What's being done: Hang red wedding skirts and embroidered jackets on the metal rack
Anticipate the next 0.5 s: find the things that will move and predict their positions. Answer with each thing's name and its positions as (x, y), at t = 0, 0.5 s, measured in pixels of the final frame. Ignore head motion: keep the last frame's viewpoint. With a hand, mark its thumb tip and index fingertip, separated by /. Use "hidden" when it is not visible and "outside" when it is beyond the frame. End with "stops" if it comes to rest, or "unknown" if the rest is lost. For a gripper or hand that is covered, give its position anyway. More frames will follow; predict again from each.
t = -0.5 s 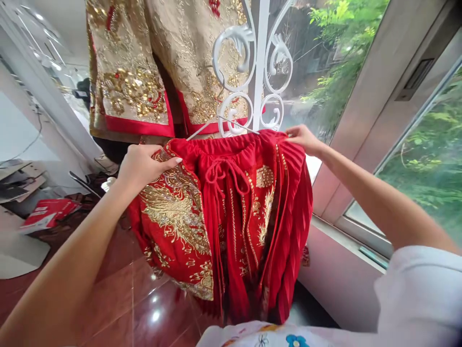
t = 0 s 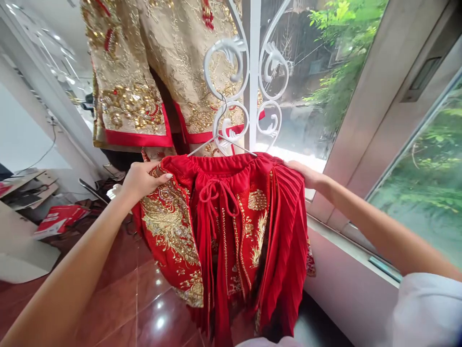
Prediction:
right hand: (279, 162)/(277, 177) (287, 156)/(279, 165)

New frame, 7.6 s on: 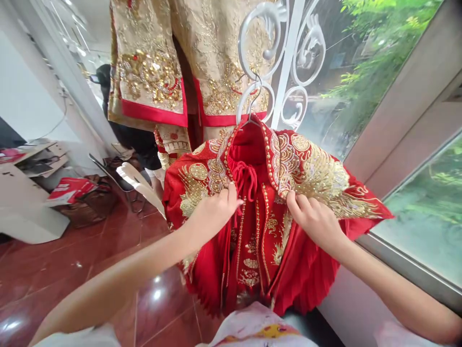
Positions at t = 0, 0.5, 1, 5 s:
red jacket with gold embroidery: (278, 188) (213, 201) (200, 206) (265, 215)
left hand: (241, 203)/(237, 206) (197, 156)/(197, 156) (179, 148)/(174, 160) (245, 232)/(245, 233)
right hand: (303, 208)/(289, 204) (322, 162)/(315, 165) (324, 184)/(313, 195) (308, 215)/(310, 200)

